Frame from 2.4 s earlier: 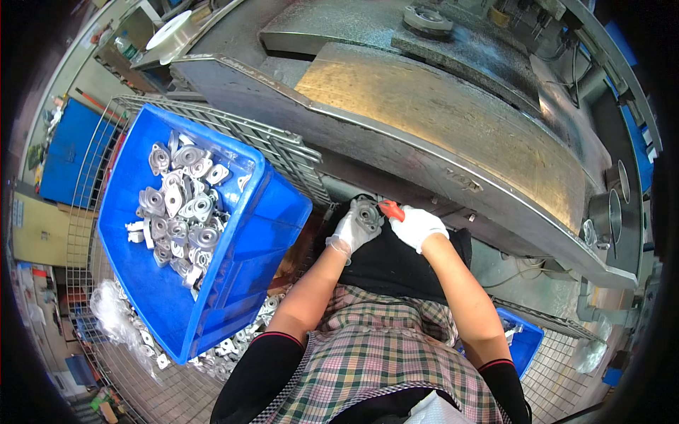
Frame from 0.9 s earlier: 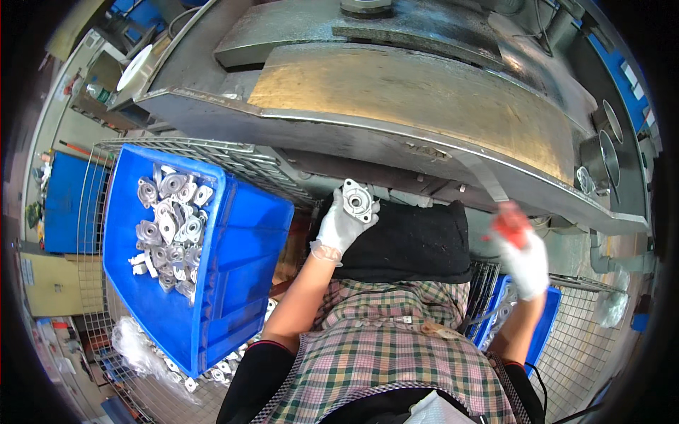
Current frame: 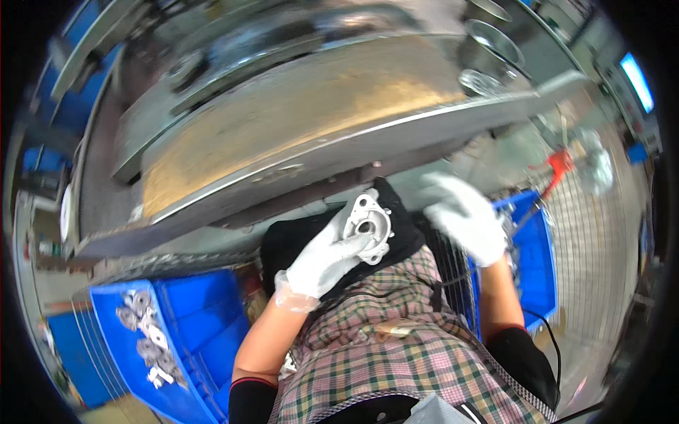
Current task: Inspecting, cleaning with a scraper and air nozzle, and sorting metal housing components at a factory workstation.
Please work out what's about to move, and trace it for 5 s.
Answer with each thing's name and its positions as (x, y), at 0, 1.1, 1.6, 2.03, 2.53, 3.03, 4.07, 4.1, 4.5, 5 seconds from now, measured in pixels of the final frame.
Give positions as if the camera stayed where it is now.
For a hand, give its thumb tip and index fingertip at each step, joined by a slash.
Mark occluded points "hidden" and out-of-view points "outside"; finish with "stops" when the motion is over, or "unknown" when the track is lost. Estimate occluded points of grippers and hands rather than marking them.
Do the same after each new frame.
cast metal housing: (186, 67) (186, 67) (185, 69) (195, 58) (264, 103) (307, 110) (290, 121) stops
cast metal housing: hidden hidden (190, 293) (190, 293) (196, 290) (142, 310) (196, 151) (196, 151) (200, 151) (185, 69)
left hand: (366, 233)/(372, 196) (155, 289)/(158, 256) (185, 333)/(182, 318) (195, 307)/(189, 298) (205, 296)/(197, 287) (153, 306)/(146, 307) (198, 160)/(189, 149) (202, 166)/(192, 155) (205, 173)/(195, 165) (176, 83)/(169, 80)
right hand: (438, 219)/(431, 188) (383, 140)/(373, 124) (200, 63)/(201, 52) (212, 48)/(213, 43) (301, 94)/(290, 90) (345, 107)/(333, 101) (321, 127)/(314, 120) (321, 127)/(314, 120) (319, 130)/(313, 122) (315, 132)/(310, 124)

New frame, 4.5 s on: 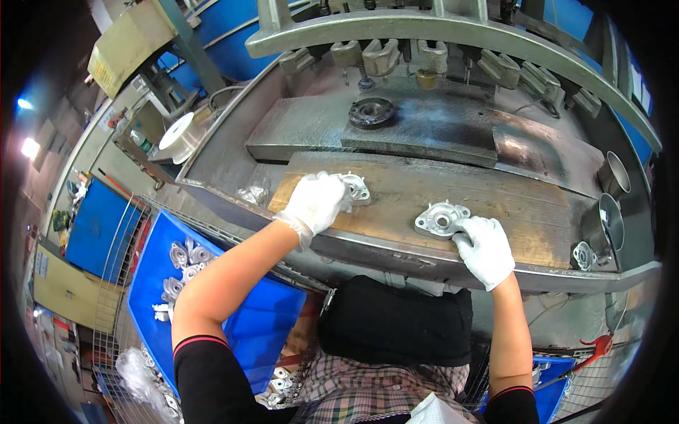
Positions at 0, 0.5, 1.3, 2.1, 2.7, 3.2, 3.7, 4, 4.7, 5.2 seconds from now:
red air blow gun: (602, 344) (602, 344) (602, 344) (602, 344) (602, 344) (608, 338) (470, 319) (414, 306) (410, 301) (405, 300)
cast metal housing: (442, 219) (449, 214) (446, 213) (438, 231) (385, 298) (361, 289) stops
cast metal housing: (352, 190) (371, 108) stops
left hand: (346, 210)/(340, 198) (359, 116)/(353, 108) (362, 111)/(367, 101) (406, 250)/(400, 222) (400, 303)/(402, 268) (349, 278)/(366, 276) (351, 279)/(361, 282) stops
right hand: (459, 239)/(458, 231) (456, 240)/(456, 232) (457, 240)/(456, 232) (458, 244)/(461, 231) (556, 296)/(562, 281) (606, 340)/(605, 339) (470, 327)/(468, 329) (411, 312)/(421, 315) (408, 308)/(418, 312) (402, 307)/(412, 314)

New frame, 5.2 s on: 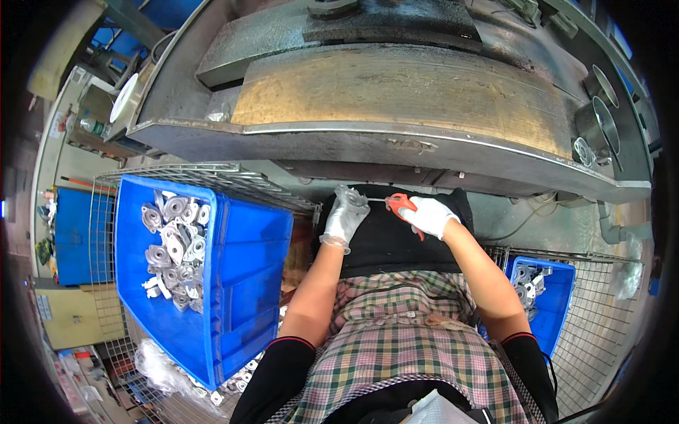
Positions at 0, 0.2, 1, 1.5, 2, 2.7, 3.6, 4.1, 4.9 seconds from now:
red air blow gun: (400, 204) (390, 194) (390, 191) (388, 189) (378, 190) (384, 190) (396, 207) (407, 213) (606, 254)
cast metal housing: (351, 199) (353, 200) (353, 201) (353, 200) (351, 201) (353, 200) (352, 200) (357, 205) (392, 88)
left hand: (337, 191)/(346, 192) (340, 192)/(349, 190) (339, 194)/(343, 192) (343, 191)/(351, 194) (331, 192)/(350, 186) (333, 192)/(351, 187) (331, 191)/(349, 186) (347, 196)/(355, 190) (399, 107)/(402, 71)
right hand: (400, 211)/(410, 218) (391, 202)/(401, 209) (389, 197)/(397, 200) (386, 196)/(395, 200) (381, 196)/(393, 195) (386, 196)/(397, 193) (400, 213)/(411, 211) (410, 224)/(423, 221) (598, 252)/(604, 256)

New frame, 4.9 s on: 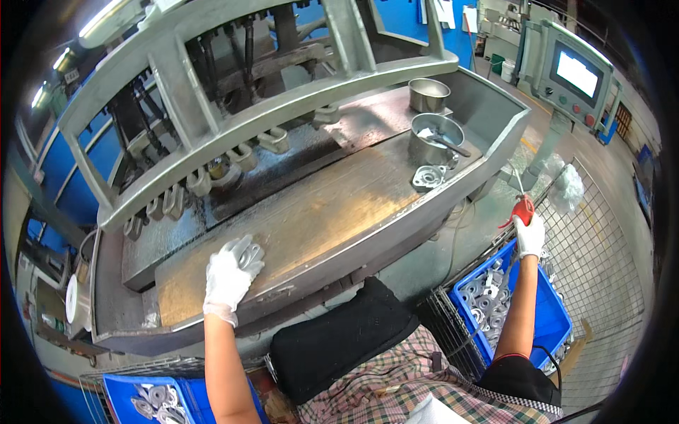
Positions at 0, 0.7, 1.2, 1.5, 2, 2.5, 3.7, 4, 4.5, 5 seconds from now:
cast metal housing: (247, 255) (254, 251) (254, 250) (256, 251) (257, 248) (262, 248) (265, 246) stops
dark-handled brush: (446, 143) (446, 134) (455, 133) (452, 124) (472, 148) (324, 103) (255, 141) (265, 149) hidden hidden
left hand: (259, 267)/(248, 238) (266, 260)/(251, 231) (269, 260)/(252, 232) (269, 260)/(254, 232) (271, 259)/(254, 233) (274, 256)/(257, 230) (275, 253)/(259, 229) (276, 254)/(261, 230) (275, 251)/(262, 236) (275, 250)/(262, 239)
right hand: (514, 217)/(524, 212) (463, 142)/(461, 134) (468, 124)/(467, 122) (470, 127)/(470, 120) (501, 148)/(498, 142) (349, 93)/(347, 90) (282, 135)/(287, 129) (273, 144)/(279, 142) (247, 162)/(254, 159) (226, 183)/(231, 186)

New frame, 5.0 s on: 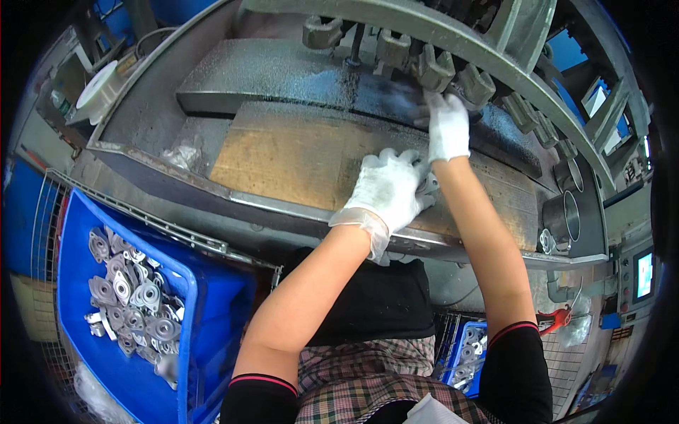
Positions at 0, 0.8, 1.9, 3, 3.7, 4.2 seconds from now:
red air blow gun: (559, 317) (559, 317) (559, 317) (551, 312) (491, 280) (367, 288)
cast metal housing: (424, 182) (413, 180) (426, 180) (425, 177) (334, 270) (313, 264)
dark-handled brush: hidden (504, 139) (569, 228) (569, 228) (569, 228) hidden
left hand: (427, 195)/(417, 172) (420, 198)/(419, 160) (429, 198)/(439, 160) (433, 194)/(432, 156) (315, 255)/(341, 257) (293, 256)/(312, 251)
right hand: (426, 90)/(422, 96) (525, 169)/(517, 156) (578, 273)/(580, 262) (545, 319)/(546, 314) (494, 296)/(488, 284) (372, 302)/(378, 290)

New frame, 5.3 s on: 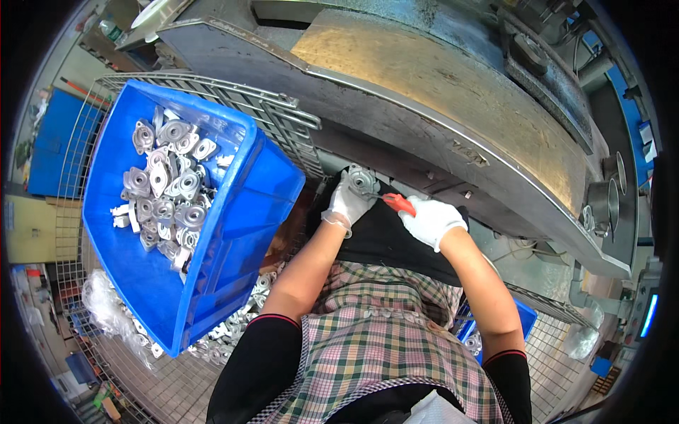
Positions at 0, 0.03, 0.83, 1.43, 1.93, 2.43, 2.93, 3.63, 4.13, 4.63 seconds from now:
red air blow gun: (399, 204) (399, 203) (409, 199) (400, 202) (391, 179) (388, 179) (394, 178) (387, 180) (395, 179) (402, 211)
left hand: (341, 171)/(362, 168) (341, 171)/(362, 168) (345, 170)/(364, 165) (343, 172)/(362, 169) (371, 201)/(368, 184) (349, 174)/(368, 171) (351, 177)/(370, 174) (346, 175)/(365, 171) (354, 180)/(365, 169) (345, 172)/(365, 170)
right hand: (403, 214)/(414, 209) (404, 213)/(414, 209) (413, 209)/(422, 205) (405, 213)/(414, 208) (394, 188)/(404, 183) (392, 188)/(402, 183) (398, 187)/(408, 184) (392, 189)/(402, 187) (398, 190)/(409, 189) (407, 221)/(417, 218)

